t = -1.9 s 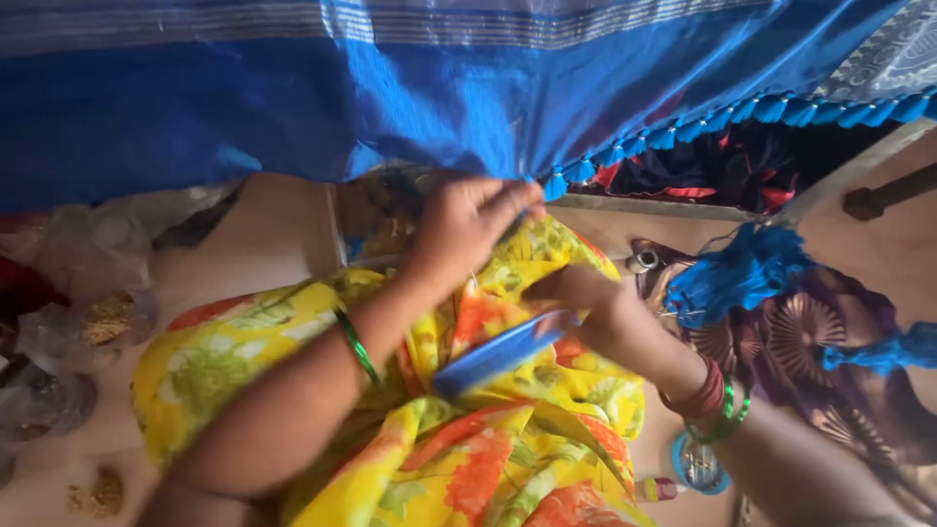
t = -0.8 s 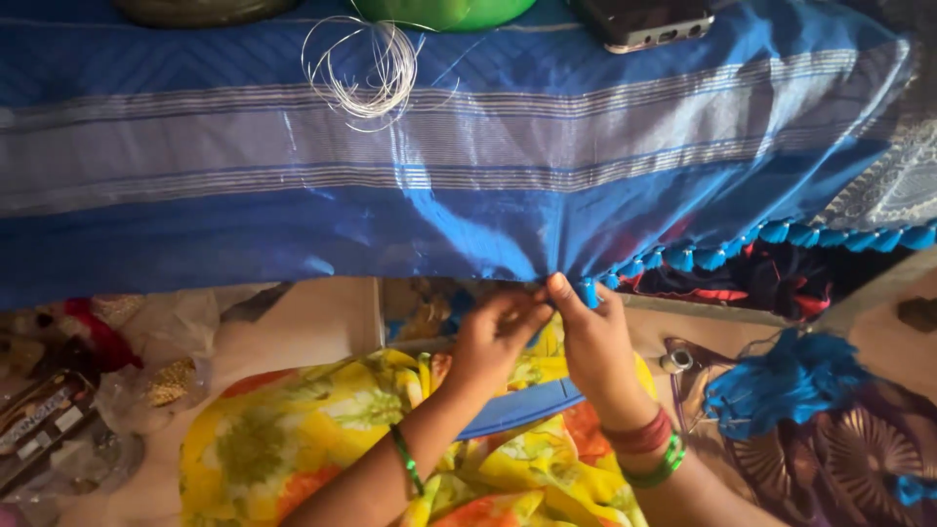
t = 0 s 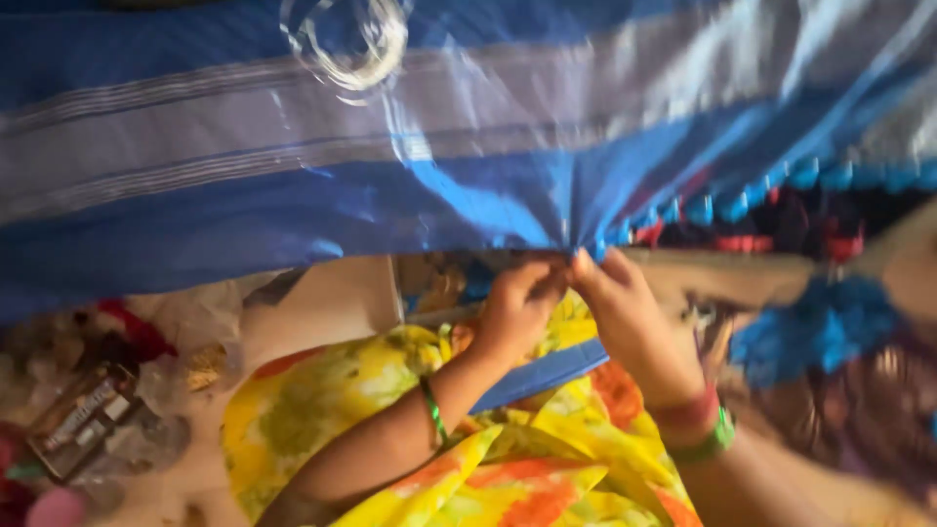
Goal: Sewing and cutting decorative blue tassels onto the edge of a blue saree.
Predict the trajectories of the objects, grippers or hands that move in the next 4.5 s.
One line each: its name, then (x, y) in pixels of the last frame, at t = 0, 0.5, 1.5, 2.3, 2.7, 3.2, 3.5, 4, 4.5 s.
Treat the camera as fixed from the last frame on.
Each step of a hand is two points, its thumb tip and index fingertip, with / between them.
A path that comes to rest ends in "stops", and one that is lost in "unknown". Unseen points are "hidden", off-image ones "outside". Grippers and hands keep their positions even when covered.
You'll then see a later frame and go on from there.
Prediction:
blue silk thread strand with needle: (549, 308) (545, 311) (540, 309) (542, 313) (541, 324) (539, 326) (536, 322) (539, 320) (550, 242)
thin silver thread: hidden hidden (501, 152) (669, 280) (597, 284) (568, 285) (553, 290) (575, 259) (553, 244)
blue saree with silver stripes: (454, 139) (435, 130) (423, 131) (486, 169) (492, 172) (489, 179) (501, 176) (494, 169) (485, 160)
left hand: (567, 277)/(571, 267) (585, 257)/(588, 271) (573, 247)/(585, 250) (550, 237)/(562, 237) (571, 260)/(586, 264) (564, 256)/(580, 259) (561, 255)/(574, 260) (569, 282)/(566, 288) (551, 255)/(560, 247)
right hand: (580, 259)/(559, 258) (580, 271)/(557, 280) (546, 183)/(535, 177) (872, 284)/(869, 291) (647, 294)/(634, 281) (588, 345)/(581, 297) (557, 326)/(566, 281) (601, 242)/(592, 240) (534, 229)/(525, 224)

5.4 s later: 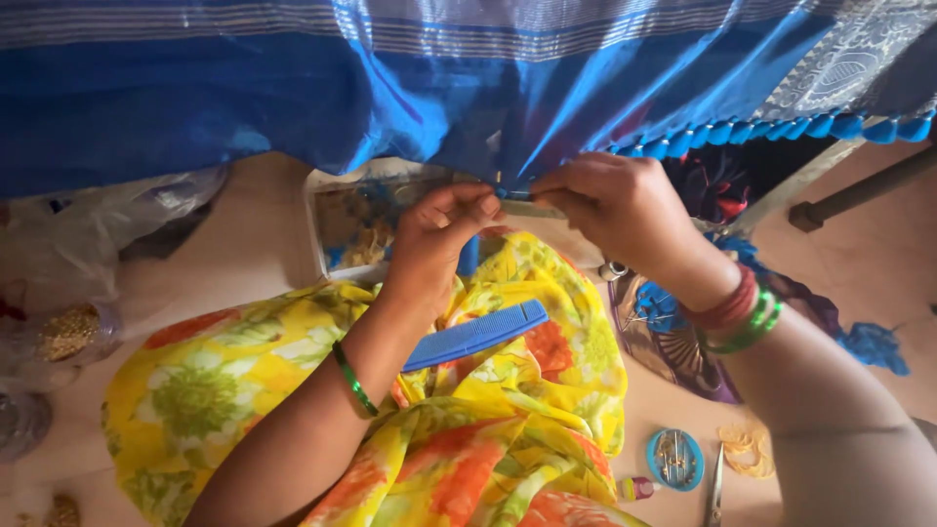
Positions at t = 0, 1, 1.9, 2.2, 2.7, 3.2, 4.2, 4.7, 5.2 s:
blue silk thread strand with needle: (470, 252) (494, 241) hidden hidden (497, 202) (473, 223) hidden hidden (509, 193)
thin silver thread: (512, 196) (507, 195) (514, 188) (517, 185) (499, 192) (484, 183) (500, 187) (498, 183) (496, 179)
blue saree with silver stripes: (454, 81) (457, 82) (437, 64) (474, 78) (470, 86) (454, 86) (454, 86) (442, 87) (451, 90)
left hand: (491, 205)/(493, 194) (497, 207)/(503, 197) (486, 189)/(490, 178) (507, 194)/(507, 189) (511, 214)/(491, 196) (467, 187)/(460, 180) (495, 204)/(491, 200) (488, 207)/(488, 200) (498, 233)/(499, 226)
right hand: (545, 199)/(539, 191) (516, 205)/(517, 178) (493, 166)/(487, 160) (537, 168)/(533, 147) (517, 188)/(514, 191) (508, 190)/(509, 187) (528, 186)/(526, 162) (515, 197)/(506, 188) (520, 162)/(525, 161)

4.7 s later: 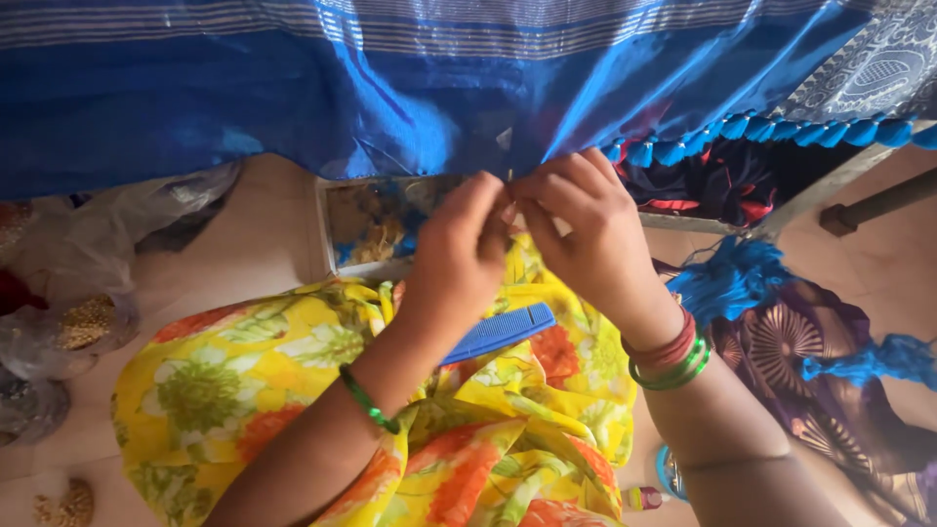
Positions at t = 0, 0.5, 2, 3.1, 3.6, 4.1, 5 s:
blue silk thread strand with needle: hidden (521, 196) (492, 228) hidden hidden hidden (520, 209)
thin silver thread: (510, 186) (508, 182) (511, 198) (492, 184) (521, 194) (525, 203) (529, 196)
blue saree with silver stripes: (454, 88) (462, 92) (439, 81) (421, 61) (441, 56) (451, 48) (480, 41)
left hand: (499, 210)/(500, 203) (509, 236)/(510, 230) (496, 197)/(489, 204) (492, 206)/(480, 202) (513, 210)/(507, 202) (518, 210)/(511, 206) (502, 173)/(508, 176)
right hand: (527, 201)/(518, 192) (533, 165)/(538, 164) (546, 210)/(531, 200) (521, 208)/(498, 187) (553, 202)/(541, 186) (566, 199)/(575, 173) (568, 204)/(573, 208)

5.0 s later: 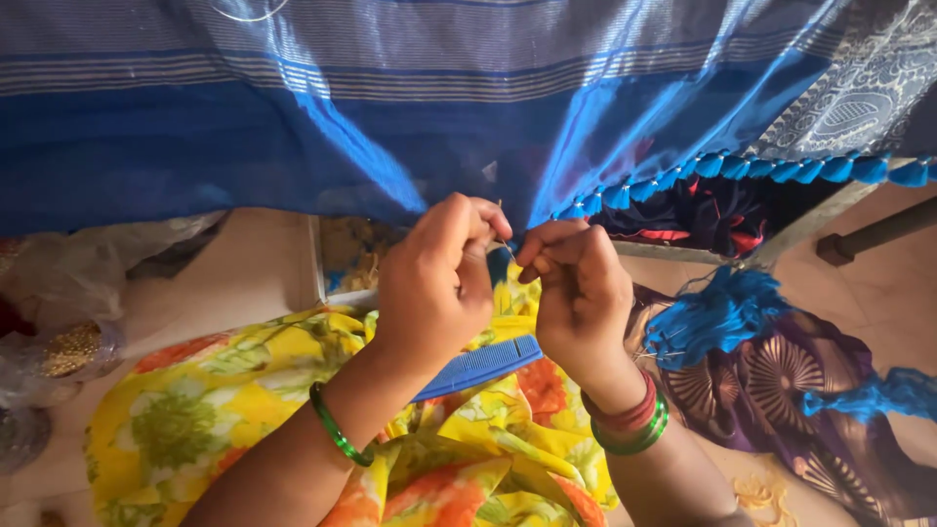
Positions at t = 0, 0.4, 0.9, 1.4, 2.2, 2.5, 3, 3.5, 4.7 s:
black-handled scissors: hidden hidden outside outside outside outside (597, 392) (589, 372) (537, 280)
blue silk thread strand with needle: (498, 263) (490, 235) (477, 233) (479, 250) (462, 223) (466, 215) (483, 232) (464, 255) (477, 260)
thin silver thread: (508, 249) (496, 249) (483, 266) (477, 264) (468, 259) (468, 226) (479, 240) hidden hidden
blue saree with silver stripes: (454, 110) (441, 120) (433, 217) (425, 214) (410, 210) (357, 165) (376, 160) (391, 148) (420, 135)
left hand: (480, 228)/(485, 232) (487, 264)/(481, 259) (481, 256)/(473, 258) (468, 245)/(456, 238) (458, 238)/(449, 240) (463, 226)/(459, 225) (463, 246)/(460, 247) (460, 228)/(467, 211) (484, 236)/(500, 239)
right hand: (548, 254)/(552, 260) (517, 272)/(509, 264) (579, 368)/(567, 362) (620, 442)/(618, 430) outside outside (644, 456)/(633, 431) (632, 437)/(627, 407) (613, 323)/(644, 278)

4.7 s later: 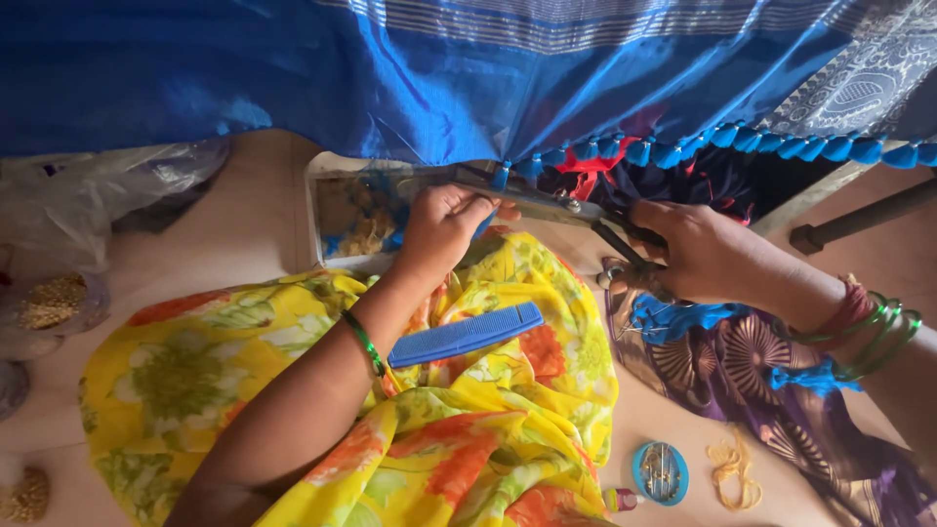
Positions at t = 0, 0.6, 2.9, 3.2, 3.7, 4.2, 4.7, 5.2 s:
black-handled scissors: (578, 214) (593, 286) (514, 393) stops
blue silk thread strand with needle: (486, 220) (445, 245) (591, 220) (562, 226) (681, 265) (553, 300) (499, 249) (497, 237)
blue saree with silver stripes: (454, 81) (469, 77) (469, 77) (469, 77) (469, 77) (496, 64) (502, 60) (489, 64)
left hand: (495, 196)/(510, 200) (444, 219)/(461, 226) (323, 415)/(324, 351) (523, 305)/(522, 234) (450, 295)/(437, 310) (508, 159)/(532, 173) (456, 145)/(481, 143) (490, 195)/(495, 190)
right hand: (615, 282)/(646, 241) (645, 323)/(632, 297) (612, 203)/(631, 186) (567, 246)/(576, 236) (826, 230)/(791, 220) (571, 260)/(573, 254) (532, 252)/(537, 246) (522, 224)/(512, 216)

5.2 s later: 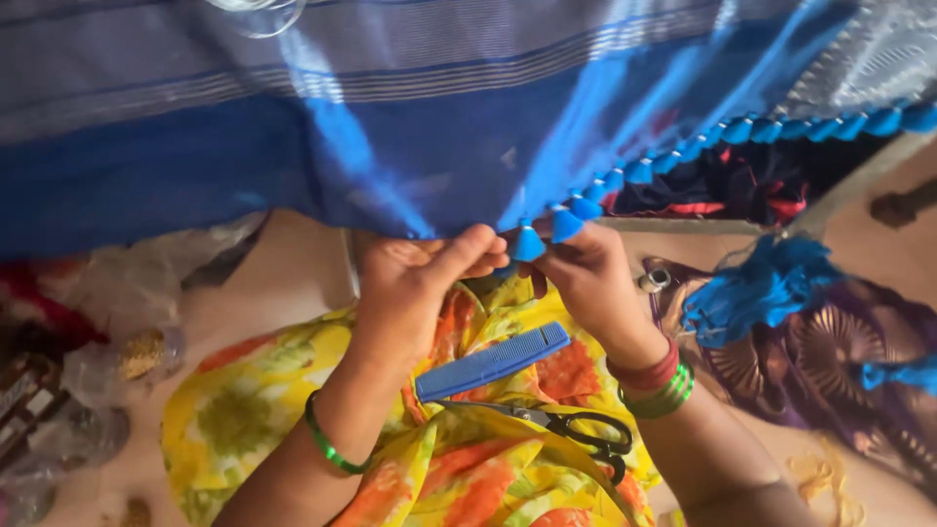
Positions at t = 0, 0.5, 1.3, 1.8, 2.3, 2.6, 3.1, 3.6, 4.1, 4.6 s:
blue silk thread strand with needle: (505, 269) (490, 286) (470, 304) (469, 278) (491, 257) (571, 134) (598, 251) (489, 243) (478, 285) (466, 272)
blue saree with silver stripes: (439, 117) (425, 127) (430, 122) (402, 126) (408, 126) (411, 126) (414, 130) (413, 121) (404, 114) (450, 180)
left hand: (479, 236)/(487, 228) (478, 243)/(486, 234) (485, 231)/(503, 238) (476, 225)/(498, 244) (484, 218)/(509, 220) (478, 218)/(501, 225) (497, 252)/(498, 238) (487, 236)/(503, 237) (453, 234)/(461, 224) (495, 220)/(496, 215)
right hand: (530, 252)/(517, 246) (528, 250)/(512, 245) (545, 269)/(544, 247) (502, 225)/(503, 217) (563, 165)/(572, 165) outside (865, 289)/(808, 282) (538, 310)/(505, 307) (496, 218)/(487, 221) (511, 328)/(507, 308)

